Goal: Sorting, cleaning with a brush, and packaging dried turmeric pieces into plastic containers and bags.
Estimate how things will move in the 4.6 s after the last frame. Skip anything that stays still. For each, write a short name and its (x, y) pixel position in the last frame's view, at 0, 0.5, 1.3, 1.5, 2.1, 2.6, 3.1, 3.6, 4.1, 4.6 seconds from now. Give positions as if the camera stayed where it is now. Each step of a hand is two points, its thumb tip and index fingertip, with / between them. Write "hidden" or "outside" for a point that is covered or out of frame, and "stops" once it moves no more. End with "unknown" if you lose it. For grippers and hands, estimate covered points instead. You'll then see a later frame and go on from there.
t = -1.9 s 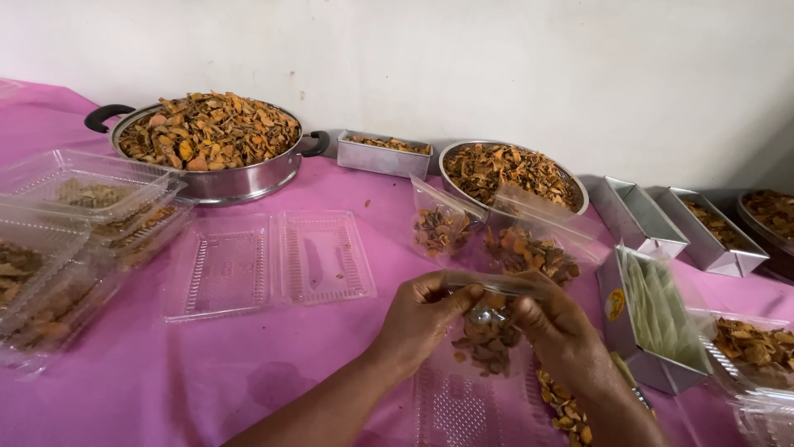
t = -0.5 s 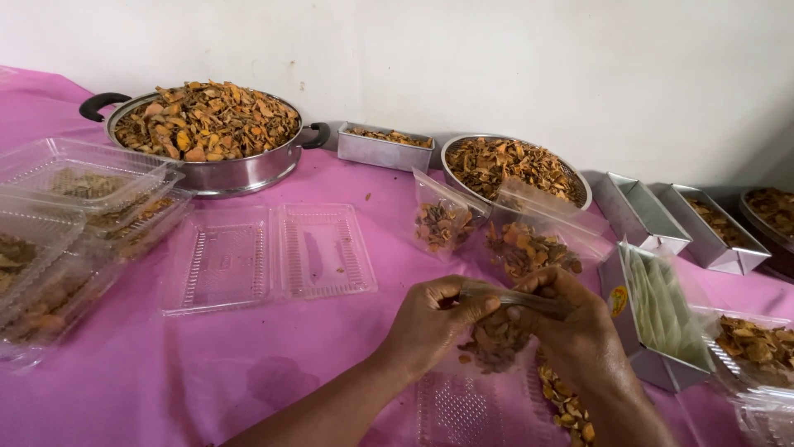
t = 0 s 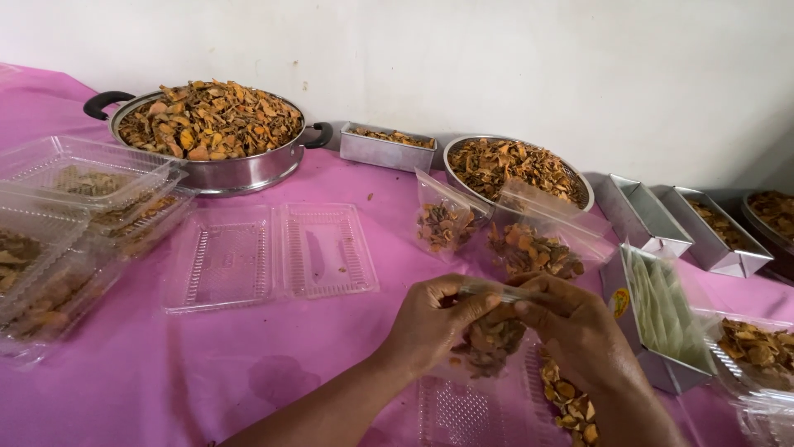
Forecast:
small clear zip bag of dried turmeric: (489, 335) (497, 332) (493, 336) (493, 324) (492, 337) (492, 315) (498, 315) (503, 301) (613, 268) (528, 252)
left hand: (495, 298)/(497, 293) (495, 301)/(502, 296) (487, 297)/(490, 290) (484, 296)/(486, 286) (484, 299)/(489, 290) (467, 278)/(472, 269) (470, 282)/(479, 271) (461, 276)/(473, 271) (480, 304)/(489, 275) (466, 281)/(455, 258)
right hand: (516, 307)/(505, 301) (523, 304)/(513, 303) (521, 304)/(515, 293) (535, 304)/(533, 301) (522, 306)/(518, 294) (534, 293)/(520, 288) (539, 287)/(527, 274) (546, 291)/(543, 285) (702, 265)/(688, 258) (581, 269)/(568, 255)

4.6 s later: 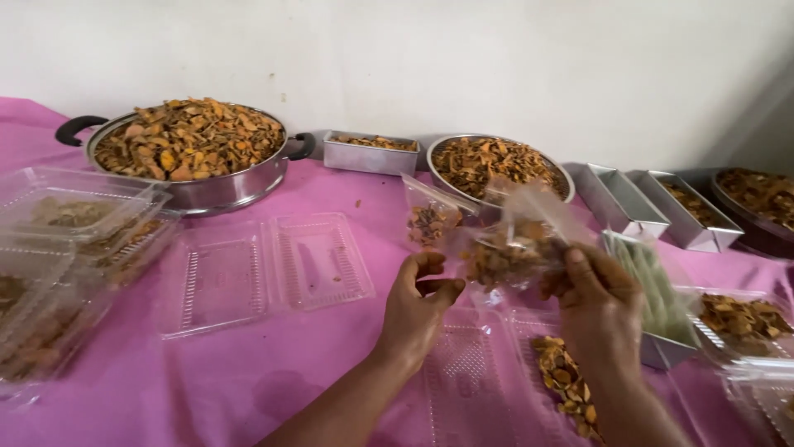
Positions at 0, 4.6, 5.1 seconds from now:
left hand: (461, 281)/(448, 260) (469, 277)/(461, 286) (501, 308)/(505, 279)
right hand: (570, 261)/(556, 249) (511, 322)/(527, 279) (507, 315)/(543, 246)

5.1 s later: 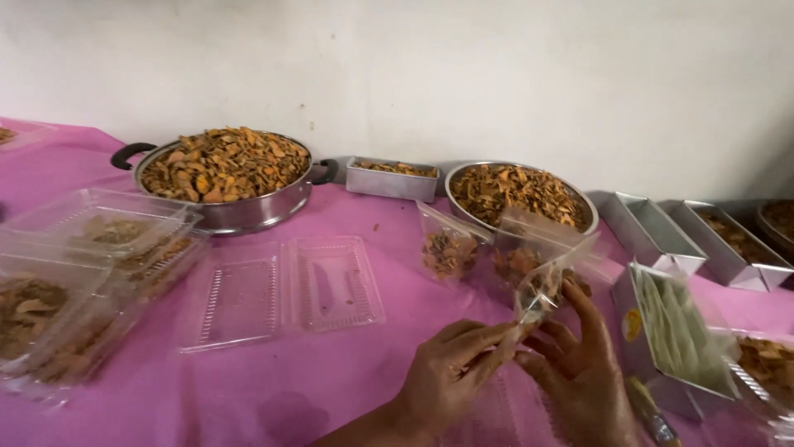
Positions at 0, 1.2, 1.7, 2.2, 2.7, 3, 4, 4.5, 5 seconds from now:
small clear zip bag of dried turmeric: (541, 288) (487, 326) (516, 353) (520, 353) (523, 358) (521, 356) (523, 362) (528, 368) (527, 367)
left hand: (509, 352)/(514, 321) (494, 368)/(529, 319) (510, 399)/(509, 306) (525, 415)/(508, 303) (528, 418)/(510, 305) (529, 418)/(508, 305) (537, 431)/(513, 307) (524, 398)/(527, 323) (501, 392)/(521, 320)
right hand: (519, 358)/(559, 286) (550, 346)/(523, 326) (531, 375)/(501, 344) (551, 367)/(516, 353) (552, 378)/(520, 355) (551, 375)/(529, 359) (558, 382)/(530, 359) (526, 375)/(510, 344) (524, 371)/(509, 354)

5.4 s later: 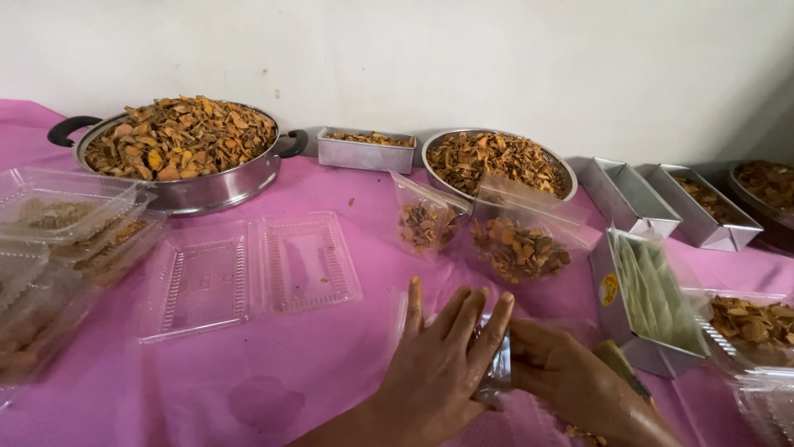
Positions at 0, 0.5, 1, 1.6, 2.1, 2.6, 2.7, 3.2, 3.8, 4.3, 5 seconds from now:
small clear zip bag of dried turmeric: (489, 355) (478, 340) (480, 342) (491, 346) (490, 337) (493, 336) (495, 335) (488, 351) (494, 390) (509, 366) (513, 239)
left hand: (517, 413)/(508, 297) (492, 392)/(514, 300) (497, 398)/(521, 307) (509, 412)/(533, 319) (511, 397)/(547, 332) (494, 377)/(518, 351) (495, 374)/(517, 351) (515, 381)/(533, 368) outside/(527, 418) (521, 446)/(527, 416) (450, 334)/(477, 320)
right hand: (488, 370)/(473, 336) (492, 356)/(473, 343) (493, 356)/(474, 337) (489, 364)/(473, 353) (506, 330)/(501, 356) (494, 351)/(481, 337) (501, 349)/(483, 341) (539, 316)/(497, 308) (528, 343)/(493, 328) (530, 342)/(501, 308) (550, 238)/(546, 232)

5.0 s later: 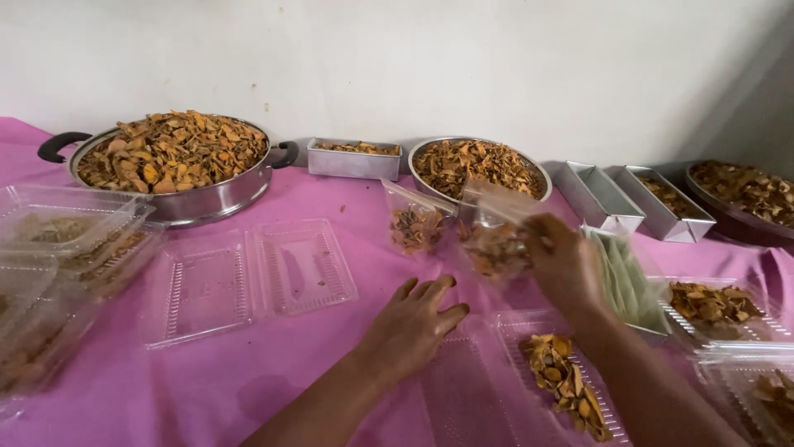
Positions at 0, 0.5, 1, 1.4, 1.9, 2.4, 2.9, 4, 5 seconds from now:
small clear zip bag of dried turmeric: (496, 236) (464, 236) (472, 239) stops
paintbrush with yellow handle: (600, 353) (600, 353) (600, 353) (600, 353) (600, 353) (602, 384) (580, 361) (502, 322) (523, 263)
open clear clamshell container with turmeric pieces: (506, 382) (506, 382) (506, 382) (506, 382) (509, 395) (480, 387) (487, 396) stops
round dried turmeric slice: hidden hidden hidden (552, 349) (552, 349) (552, 349) (552, 349) (467, 307) (450, 285)
left hand: (443, 326)/(467, 311) (442, 332)/(462, 327) (431, 344)/(464, 338) (455, 353)/(449, 356) (415, 338)/(428, 336) (422, 310)/(421, 309) (409, 338)/(427, 321) (465, 322)/(458, 315) (441, 296)/(444, 286)
right hand: (530, 234)/(526, 229) (486, 253)/(487, 230) (535, 290)/(533, 291) (581, 370)/(565, 349) (615, 399)/(610, 366) (594, 402)/(587, 358) (582, 346)/(570, 341) (478, 315)/(477, 302) (526, 302)/(510, 291)

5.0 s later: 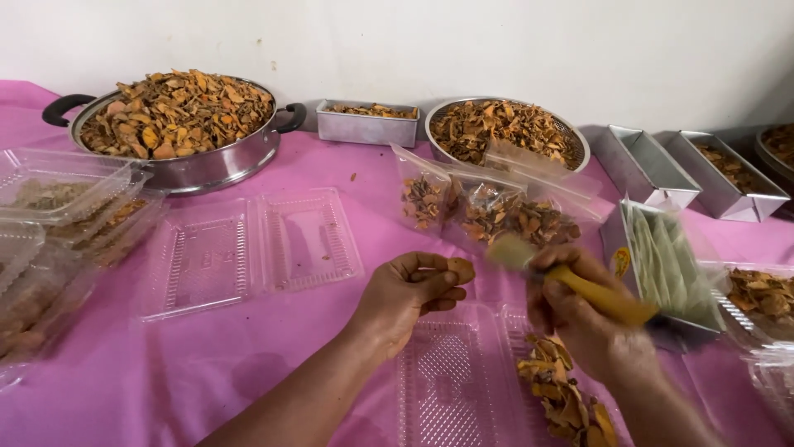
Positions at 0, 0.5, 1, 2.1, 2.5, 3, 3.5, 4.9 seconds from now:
paintbrush with yellow handle: (555, 272) (561, 286) (603, 288) (569, 310) (577, 316) (588, 298) (591, 291) (593, 282)
round dried turmeric slice: (460, 269) (476, 294) (488, 309) (459, 368) stops
small dried turmeric piece: hidden hidden hidden hidden hidden hidden (542, 328) (490, 310)
left hand: (452, 278)/(457, 267) (462, 296)/(472, 290) (471, 318)/(484, 315) (460, 353)/(457, 359) (475, 348)/(460, 343) (456, 322)/(489, 304) (492, 352)/(500, 321) (482, 315)/(489, 307)
right hand: (552, 293)/(533, 279) (561, 284)/(539, 272) (563, 293)/(535, 292) (534, 347)/(541, 343) (542, 362)/(545, 355) (548, 344)/(540, 330) (553, 329)/(544, 322) (580, 283)/(567, 281)

